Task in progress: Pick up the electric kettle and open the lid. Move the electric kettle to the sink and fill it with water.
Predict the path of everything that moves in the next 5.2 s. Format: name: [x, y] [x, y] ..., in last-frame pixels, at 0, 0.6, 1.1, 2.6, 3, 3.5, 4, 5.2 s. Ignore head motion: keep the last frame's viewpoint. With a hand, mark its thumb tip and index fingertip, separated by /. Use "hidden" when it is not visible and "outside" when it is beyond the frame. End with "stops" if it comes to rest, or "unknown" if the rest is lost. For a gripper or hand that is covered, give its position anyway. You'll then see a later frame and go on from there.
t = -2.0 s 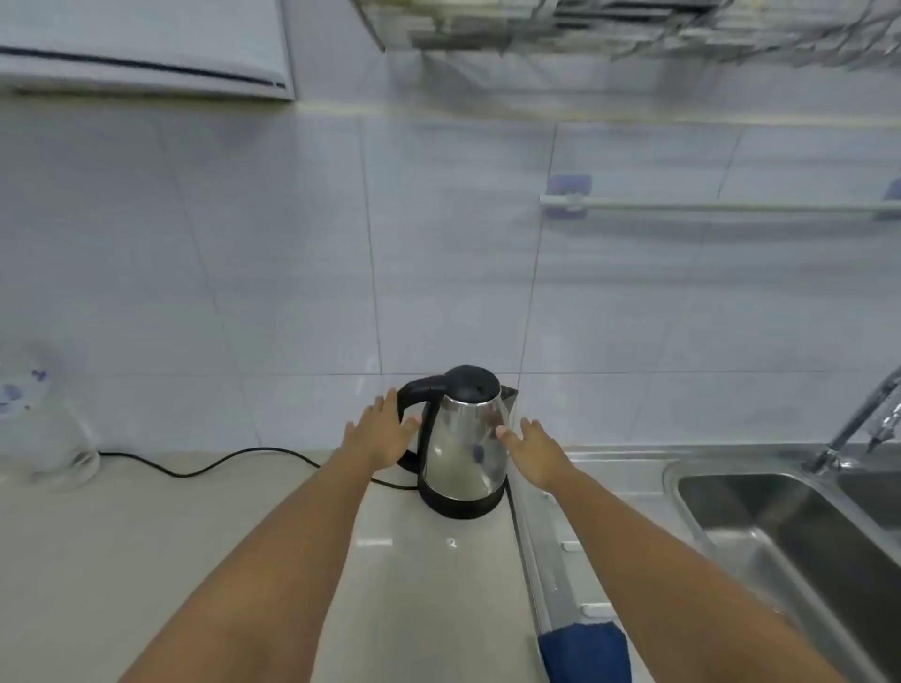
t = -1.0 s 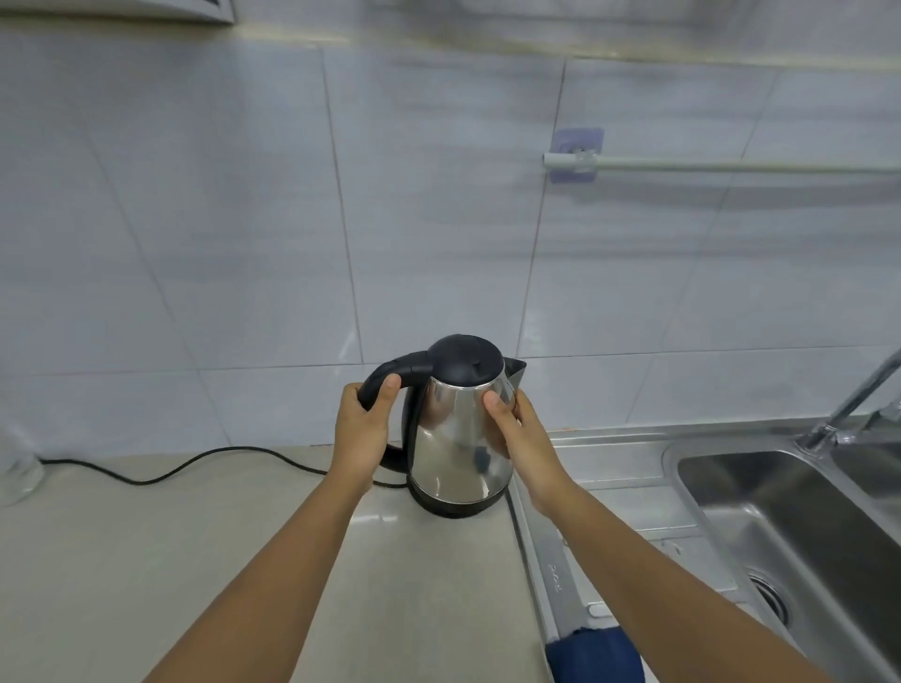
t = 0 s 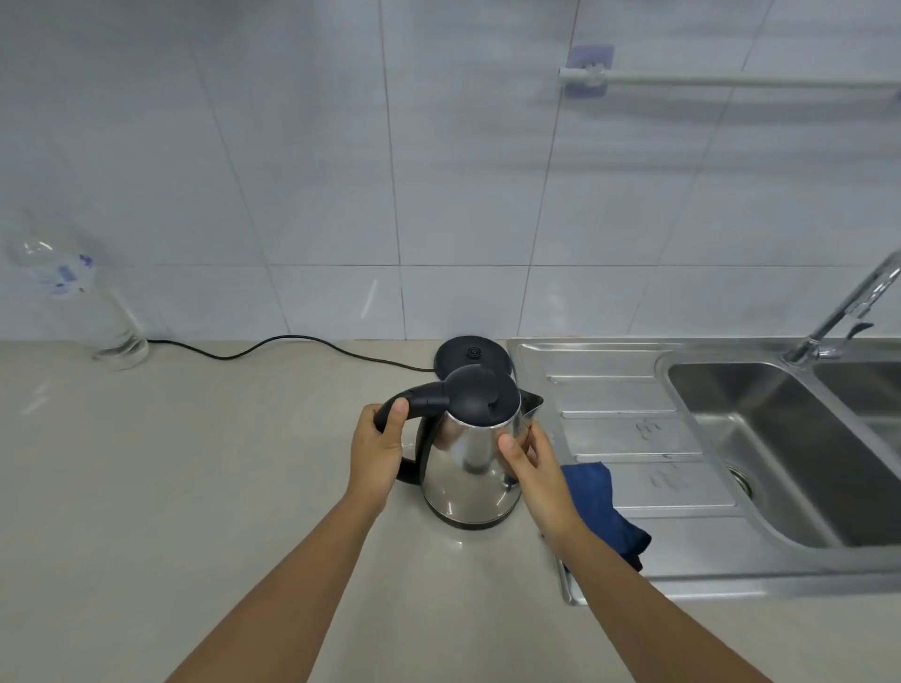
steel electric kettle with black handle and hinged lid: [470, 449] [472, 452] [468, 453] [463, 450] [461, 448] [465, 446] [462, 441] [829, 406]
left hand: [400, 397]/[400, 417] [499, 363]/[485, 328] [502, 383]/[491, 356] [454, 352]/[435, 295] [384, 365]/[353, 317] [418, 402]/[395, 373] [427, 394]/[413, 383] [805, 349]/[781, 344]
right hand: [495, 433]/[502, 415] [525, 413]/[513, 402] [525, 424]/[526, 413] [504, 431]/[532, 408] [505, 434]/[531, 408] [503, 431]/[530, 404] [503, 426]/[528, 402] outside/[887, 380]

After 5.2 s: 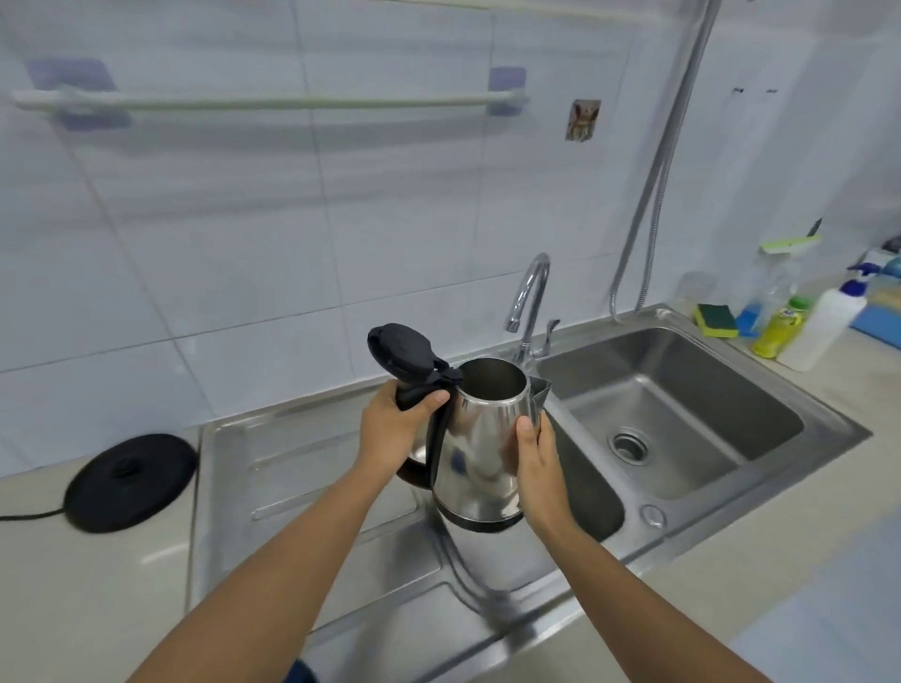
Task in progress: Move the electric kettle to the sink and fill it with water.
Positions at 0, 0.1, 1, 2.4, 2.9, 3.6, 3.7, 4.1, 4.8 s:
steel electric kettle with black handle and hinged lid: [481, 445] [493, 437] [500, 405] [494, 400] [495, 404] [512, 402] [512, 401] [502, 400] [497, 403]
left hand: [443, 392]/[427, 388] [458, 386]/[440, 382] [463, 371]/[449, 368] [455, 366]/[442, 362] [456, 362]/[442, 363] [477, 358]/[458, 364] [478, 354]/[457, 363] [470, 356]/[449, 365] [465, 361]/[449, 366]
right hand: [522, 414]/[529, 399] [536, 404]/[541, 395] [543, 327]/[557, 309] [542, 366]/[559, 353] [525, 361]/[511, 368] [538, 353]/[514, 373] [538, 353]/[514, 374] [529, 359]/[506, 375] [525, 362]/[506, 380]

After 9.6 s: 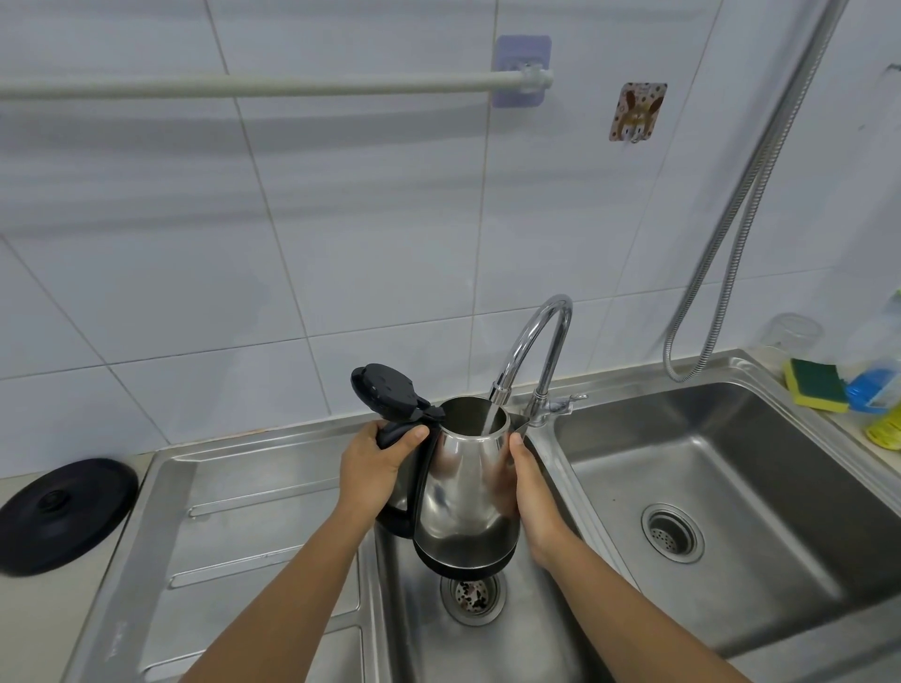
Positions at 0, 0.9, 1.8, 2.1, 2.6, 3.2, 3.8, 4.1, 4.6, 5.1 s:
right hand: [511, 437]/[488, 446] [506, 432]/[487, 437] [510, 431]/[492, 435] [511, 431]/[491, 437] [514, 430]/[493, 435] [514, 431]/[492, 437] [521, 434]/[494, 446] [523, 436]/[497, 448] [514, 441]/[496, 443] [551, 411]/[593, 386]

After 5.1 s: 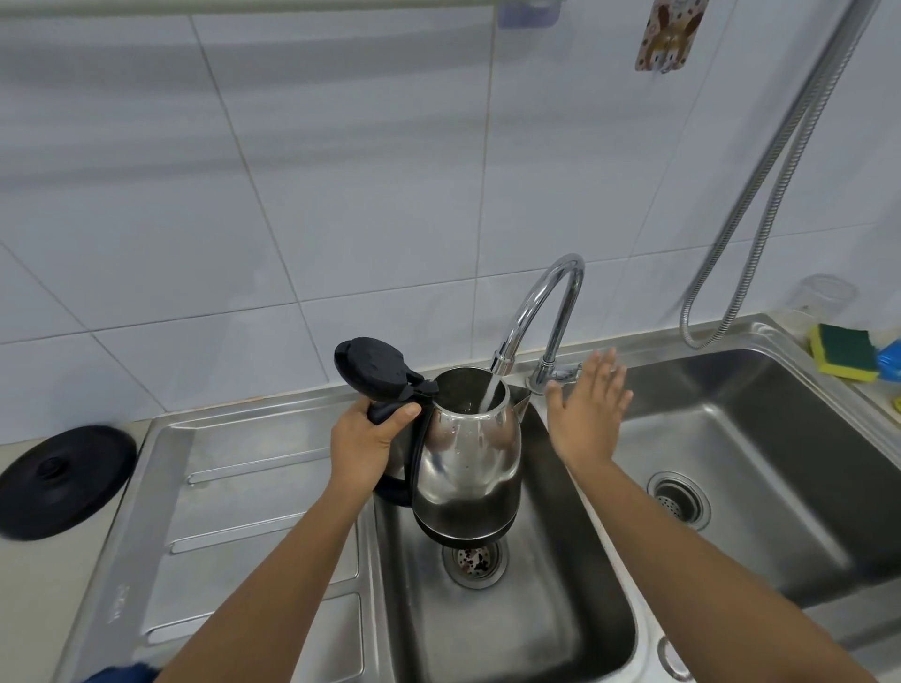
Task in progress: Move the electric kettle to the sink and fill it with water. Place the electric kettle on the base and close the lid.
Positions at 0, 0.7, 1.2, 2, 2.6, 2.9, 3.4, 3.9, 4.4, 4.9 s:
steel electric kettle with black handle and hinged lid: [466, 456] [466, 451] [454, 508] [43, 649] outside outside outside outside outside outside
chrome faucet lever: [581, 372] [571, 365] [577, 353] stops
left hand: [412, 401]/[399, 401] [412, 404]/[399, 399] [394, 449]/[379, 443] outside outside outside outside outside outside outside
right hand: [557, 381]/[603, 354] [548, 362]/[587, 329] [518, 480]/[492, 463] [161, 551]/[142, 571] outside outside outside outside outside outside

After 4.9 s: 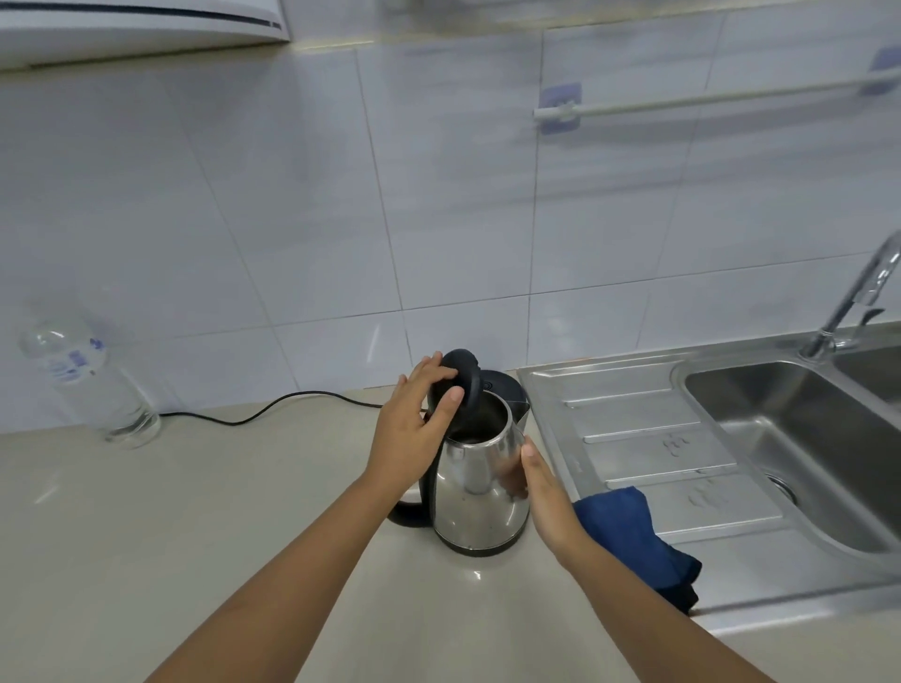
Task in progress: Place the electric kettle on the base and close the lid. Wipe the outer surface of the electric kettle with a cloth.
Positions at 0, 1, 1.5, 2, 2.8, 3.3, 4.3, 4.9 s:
dark blue cloth: [638, 544] [638, 544] [638, 544] [638, 544] [613, 532] [522, 480] [522, 464] [496, 458]
left hand: [458, 387]/[464, 375] [484, 408]/[484, 410] [490, 405]/[491, 408] [472, 409]/[477, 389] [429, 434]/[406, 453] [431, 433]/[400, 466] [431, 434]/[400, 468] [423, 430]/[405, 461]
right hand: [525, 443]/[512, 433] [526, 448]/[519, 432] [524, 449]/[518, 433] [530, 471]/[543, 446] [600, 527]/[616, 485] [520, 457]/[542, 433] [519, 426]/[519, 412] [466, 486]/[472, 437]

